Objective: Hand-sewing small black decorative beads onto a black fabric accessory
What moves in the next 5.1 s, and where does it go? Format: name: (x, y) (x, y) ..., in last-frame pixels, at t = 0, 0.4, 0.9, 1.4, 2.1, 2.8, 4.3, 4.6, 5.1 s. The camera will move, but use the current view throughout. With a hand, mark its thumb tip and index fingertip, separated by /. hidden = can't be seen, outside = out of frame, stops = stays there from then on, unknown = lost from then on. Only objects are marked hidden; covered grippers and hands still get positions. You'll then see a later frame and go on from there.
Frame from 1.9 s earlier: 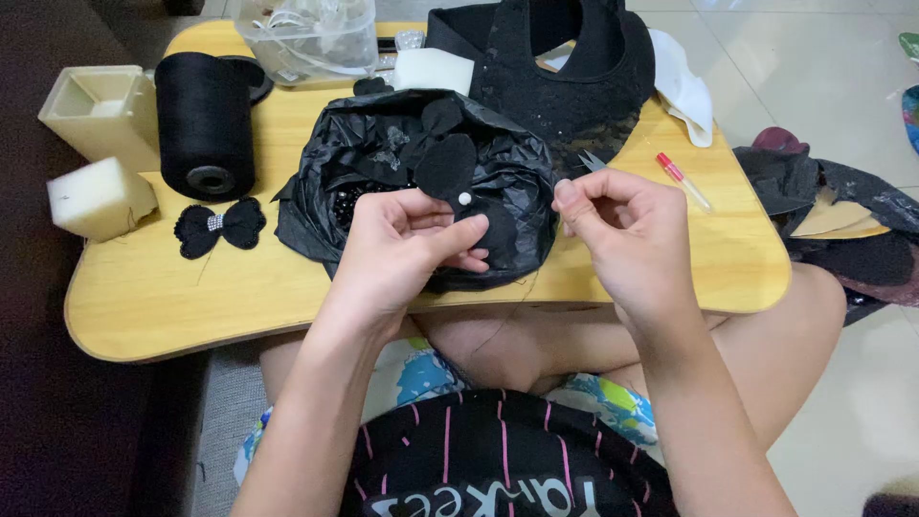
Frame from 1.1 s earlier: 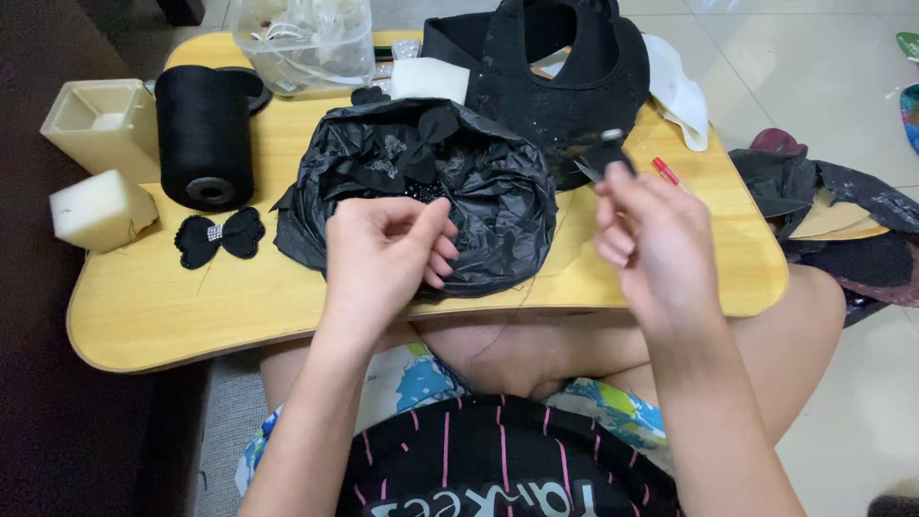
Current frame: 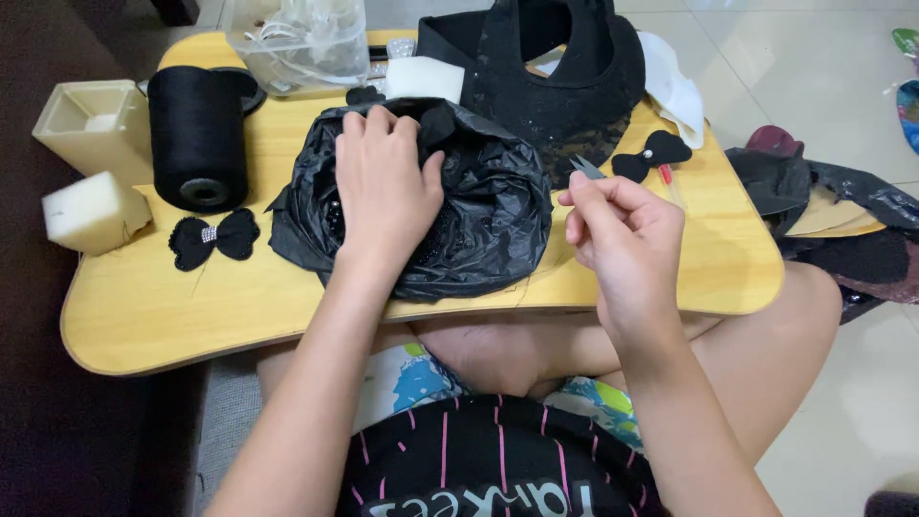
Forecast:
black fabric bow with small rhinestone: (431, 132) (437, 158) (424, 170) (379, 155) (438, 181) (407, 199) (371, 188) (393, 199) (403, 196)
left hand: (438, 160)/(415, 138) (440, 160)/(455, 192) (411, 175)/(425, 208) (385, 140)/(389, 155) (444, 173)/(432, 172) (412, 188)/(411, 183) (365, 170)/(370, 168) (393, 178)/(399, 174) (395, 185)/(417, 166)
right hand: (576, 177)/(560, 196) (523, 162)/(511, 182) (443, 153)/(440, 167) (440, 161)/(432, 157) (475, 173)/(469, 187) (432, 164)/(429, 177) (463, 176)/(446, 187) (425, 188)/(419, 200) (475, 175)/(464, 180)

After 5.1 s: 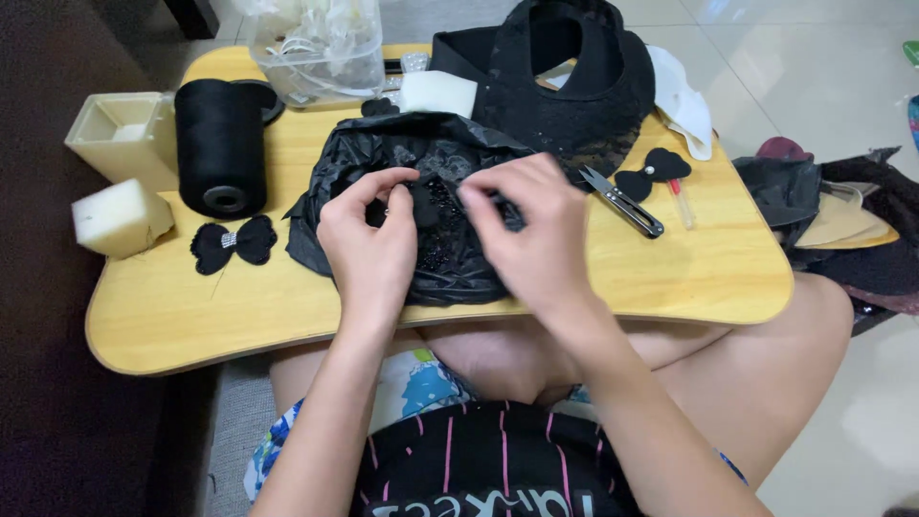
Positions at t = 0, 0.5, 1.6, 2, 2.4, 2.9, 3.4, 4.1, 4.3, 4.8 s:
black fabric bow with small rhinestone: (402, 207) (396, 211) (404, 213) (407, 214) (411, 217) (414, 217) (401, 204) (408, 209) (409, 209) (422, 214)
black thread snips: (623, 203) (607, 196) (462, 200) (461, 200) (453, 195) (450, 196) (459, 205) stops
left hand: (395, 196)/(416, 177) (409, 187)/(411, 181) (415, 190)/(422, 180) (420, 189)/(423, 184) (422, 195)/(427, 194) (426, 204)/(430, 203) (405, 199)/(395, 185) (417, 197)/(412, 185) (417, 196)/(414, 183) (429, 203)/(432, 190)
right hand: (472, 186)/(462, 191) (594, 206)/(609, 189) (451, 204)/(448, 208) (450, 204)/(454, 209) (446, 203)/(455, 217) (447, 204)/(456, 212) (454, 213)/(458, 228) (456, 216)/(464, 235) (455, 217)/(464, 241) (450, 216)/(468, 245)

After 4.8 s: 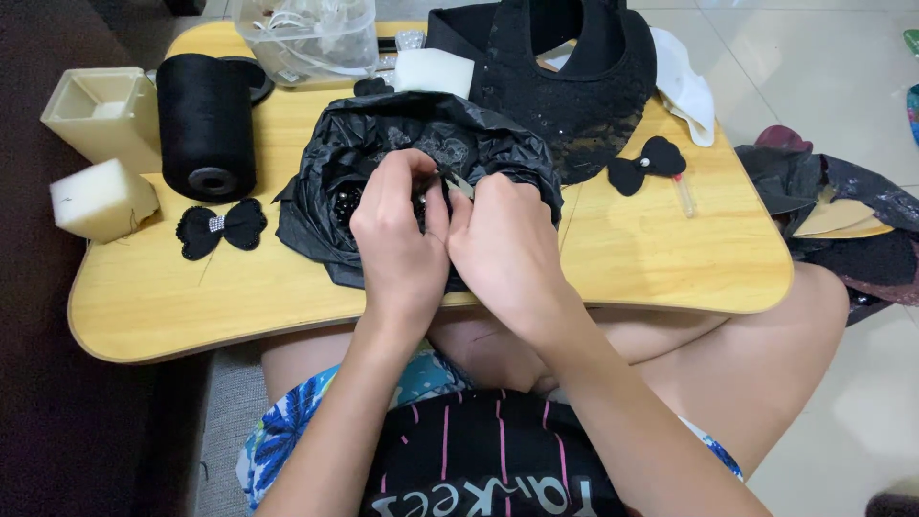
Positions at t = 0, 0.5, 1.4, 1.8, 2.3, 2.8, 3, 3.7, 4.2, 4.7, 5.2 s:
black fabric bow with small rhinestone: (425, 194) (404, 187) (409, 190) (405, 193) (422, 191) (431, 199) (432, 200) (447, 188) (518, 166) (489, 212) (440, 172)
black thread snips: (459, 184) (458, 176) (450, 182) (478, 177) (480, 230) stops
left hand: (433, 183)/(436, 169) (430, 185)/(406, 170) (425, 185)/(400, 166) (415, 188)/(415, 172) (432, 183)/(432, 176) (448, 185)/(455, 184) (432, 184)/(441, 183) (468, 180)/(458, 195) (466, 181)/(446, 175) (482, 213)/(483, 193) (467, 179)/(472, 181)
right hand: (454, 198)/(472, 229) (458, 186)/(467, 200) (450, 184)/(455, 214) (474, 193)/(484, 196) (467, 157)/(462, 178) (456, 146)/(451, 164) (463, 152)/(459, 166) (488, 160)/(490, 182) (560, 127)/(558, 160) (531, 153)/(529, 205) (483, 161)/(494, 169)

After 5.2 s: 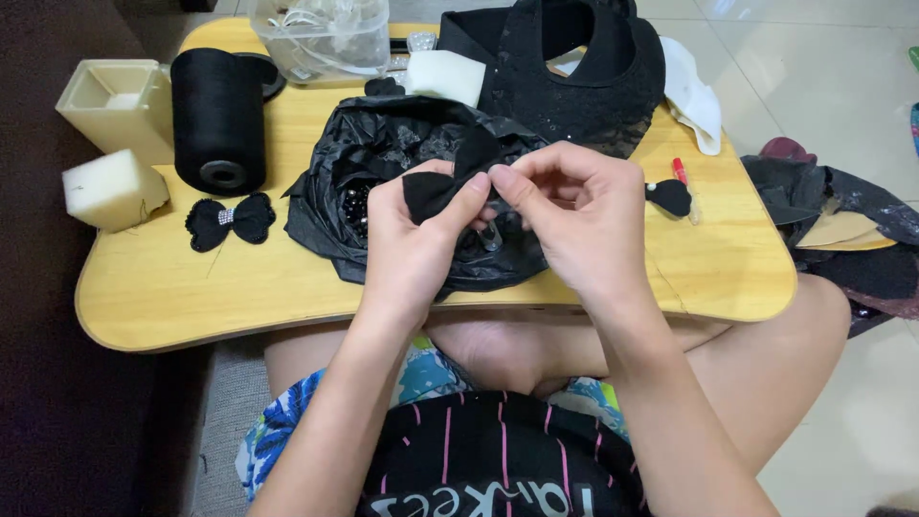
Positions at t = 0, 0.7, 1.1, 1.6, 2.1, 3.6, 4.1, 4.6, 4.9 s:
black fabric bow with small rhinestone: (452, 175) (472, 199) (459, 195) (459, 195) (462, 196) (472, 182) (475, 195) (481, 205) (481, 209)
left hand: (479, 183)/(483, 184) (499, 201)/(496, 210) (465, 181)/(476, 198) (468, 182)/(478, 194) (467, 183)/(480, 193) (476, 181)/(490, 188) (478, 187)/(491, 198) (490, 200)/(496, 203) (489, 203)/(492, 209)
right hand: (495, 165)/(505, 173) (516, 176)/(505, 199) (549, 156)/(533, 186) (511, 195)/(500, 201) (593, 184)/(583, 181) (516, 194)/(510, 190) (568, 171)/(566, 172) (523, 195)/(519, 190) (547, 186)/(542, 184)

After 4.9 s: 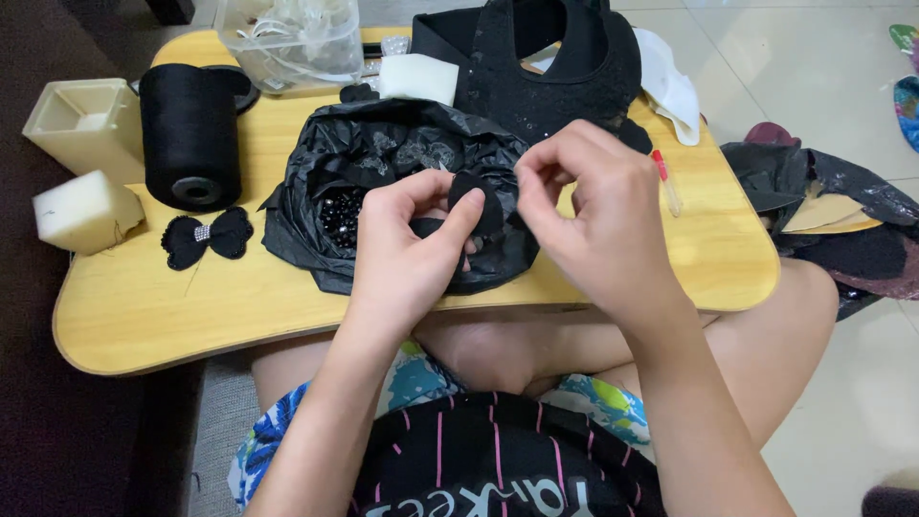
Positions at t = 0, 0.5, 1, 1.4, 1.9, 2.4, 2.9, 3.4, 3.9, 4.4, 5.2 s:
black fabric bow with small rhinestone: (465, 211) (466, 213) (469, 219) (473, 229) (476, 220) stops
left hand: (472, 205)/(476, 211) (482, 212)/(485, 215) (475, 215)/(481, 216) (494, 219)/(495, 225) (482, 211)/(487, 209) (477, 213)/(479, 206) (485, 218)/(485, 211) (470, 214)/(479, 207) (476, 215)/(478, 206) (479, 219)/(478, 210) (483, 219)/(485, 211)
right hand: (528, 186)/(522, 184) (498, 200)/(494, 200) (535, 179)/(526, 180) (499, 201)/(501, 204) (534, 175)/(535, 185) (505, 205)/(503, 210) (510, 212)/(502, 206) (527, 196)/(515, 195) (513, 215)/(507, 212) stops

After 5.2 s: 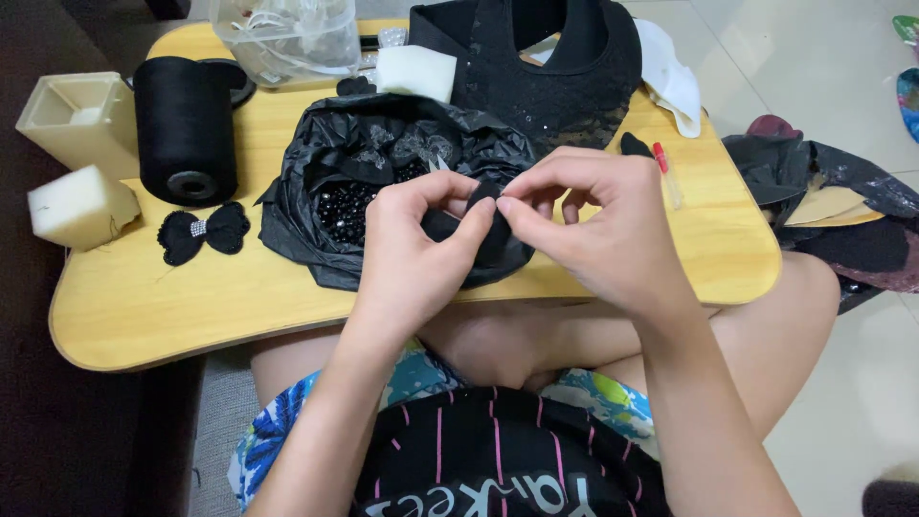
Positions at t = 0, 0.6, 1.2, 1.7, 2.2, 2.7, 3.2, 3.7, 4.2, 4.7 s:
black fabric bow with small rhinestone: (475, 213) (481, 220) (482, 216) (475, 215) (479, 187) (449, 185) (475, 178) (505, 156) (465, 176) (461, 224)
left hand: (481, 210)/(483, 203) (488, 218)/(489, 214) (488, 213)/(494, 215) (483, 213)/(485, 214) (486, 229)/(467, 179) (482, 219)/(476, 202) (468, 199)/(460, 179) (481, 189)/(496, 168) (454, 167)/(465, 174) (481, 216)/(484, 210)
right hand: (514, 209)/(508, 204) (519, 195)/(518, 176) (552, 169)/(544, 193) (561, 177)/(561, 175) (512, 199)/(505, 205) (532, 178)/(520, 183) (513, 190)/(500, 191) (545, 161)/(524, 172) (527, 171)/(513, 179) (492, 190)/(495, 195)

